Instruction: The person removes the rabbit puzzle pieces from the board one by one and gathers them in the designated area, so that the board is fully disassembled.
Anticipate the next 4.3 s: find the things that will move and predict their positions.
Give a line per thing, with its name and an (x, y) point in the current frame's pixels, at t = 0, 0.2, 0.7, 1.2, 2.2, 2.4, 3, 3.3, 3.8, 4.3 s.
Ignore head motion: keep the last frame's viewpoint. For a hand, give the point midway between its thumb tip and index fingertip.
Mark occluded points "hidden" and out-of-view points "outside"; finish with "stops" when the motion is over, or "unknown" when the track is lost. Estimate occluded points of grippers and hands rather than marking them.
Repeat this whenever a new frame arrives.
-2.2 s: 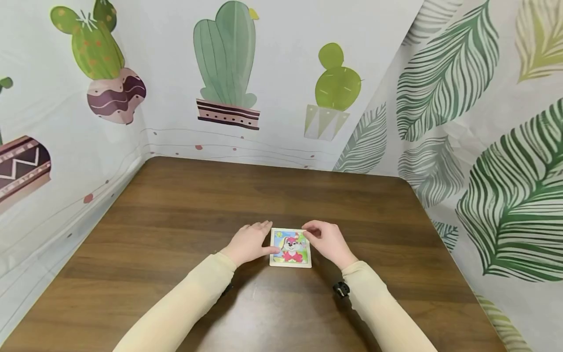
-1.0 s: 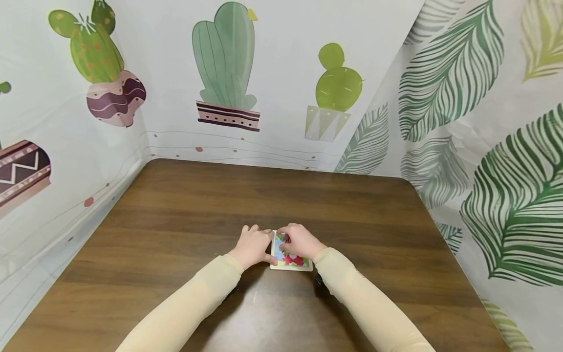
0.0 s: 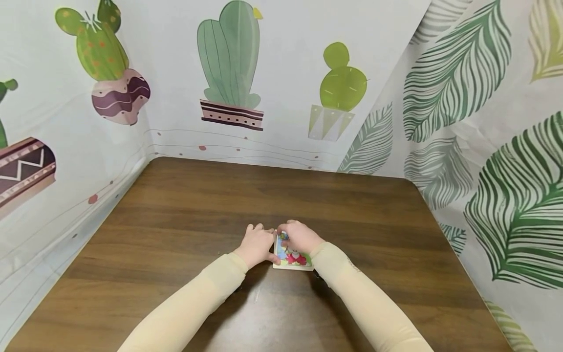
blue and yellow-green corner puzzle piece: (283, 237) (283, 237) (283, 235) (283, 235) (284, 233) (291, 234) (323, 235) stops
right hand: (280, 241) (280, 241) (280, 239) (281, 238) (287, 230) (293, 230) (326, 231) (327, 232) (325, 234) (323, 228)

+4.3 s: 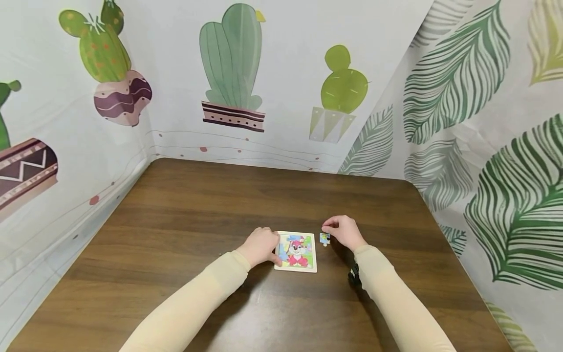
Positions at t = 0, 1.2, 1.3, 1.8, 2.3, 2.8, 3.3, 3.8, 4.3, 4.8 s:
blue and pink edge puzzle piece: (296, 239) (296, 239) (296, 239) (295, 237) (295, 236) (295, 236) (296, 236) (297, 237) (301, 234) (316, 236)
right hand: (324, 229) (290, 243) (290, 243) (290, 242) (290, 241) (289, 236) (292, 239) (296, 234) (302, 231) (316, 232)

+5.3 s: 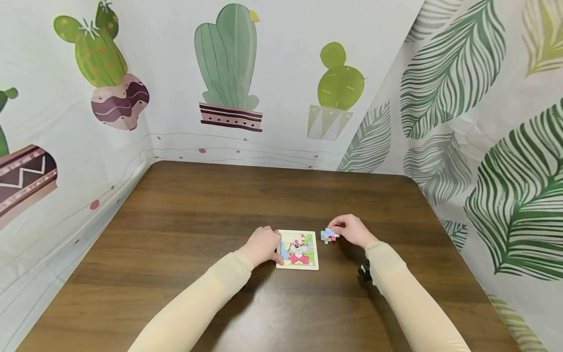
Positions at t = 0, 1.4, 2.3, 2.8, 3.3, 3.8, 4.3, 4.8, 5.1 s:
blue and pink edge puzzle piece: (330, 235) (342, 238) stops
right hand: (333, 230) (343, 235) (337, 232) (320, 233) (305, 238) (304, 240) stops

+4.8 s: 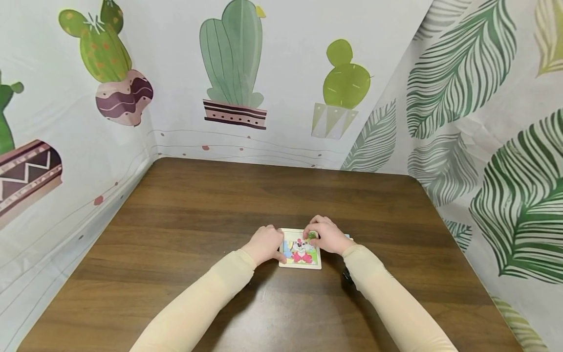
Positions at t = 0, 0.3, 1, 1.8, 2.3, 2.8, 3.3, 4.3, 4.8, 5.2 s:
left hand: (283, 254) (283, 254) (283, 256) (292, 255) (299, 256) (305, 259) stops
right hand: (308, 242) (308, 242) (306, 239) (306, 238) (307, 238) (306, 238) (306, 235) (308, 233) (311, 231) (319, 232)

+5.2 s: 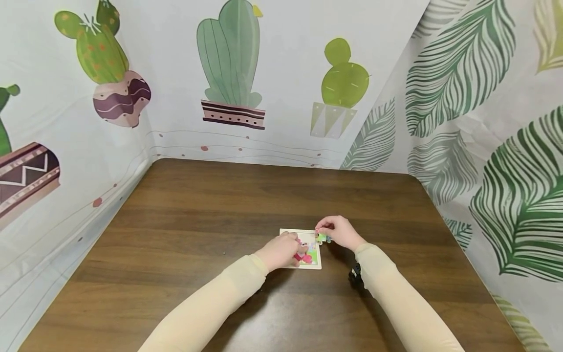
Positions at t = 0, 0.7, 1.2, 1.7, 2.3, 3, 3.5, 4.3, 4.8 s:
green corner puzzle piece: (322, 238) (342, 238) (355, 240) (361, 241) stops
right hand: (318, 232) (340, 233) (353, 235) (357, 235) (357, 237) (345, 233) (318, 237) (298, 242) (296, 244)

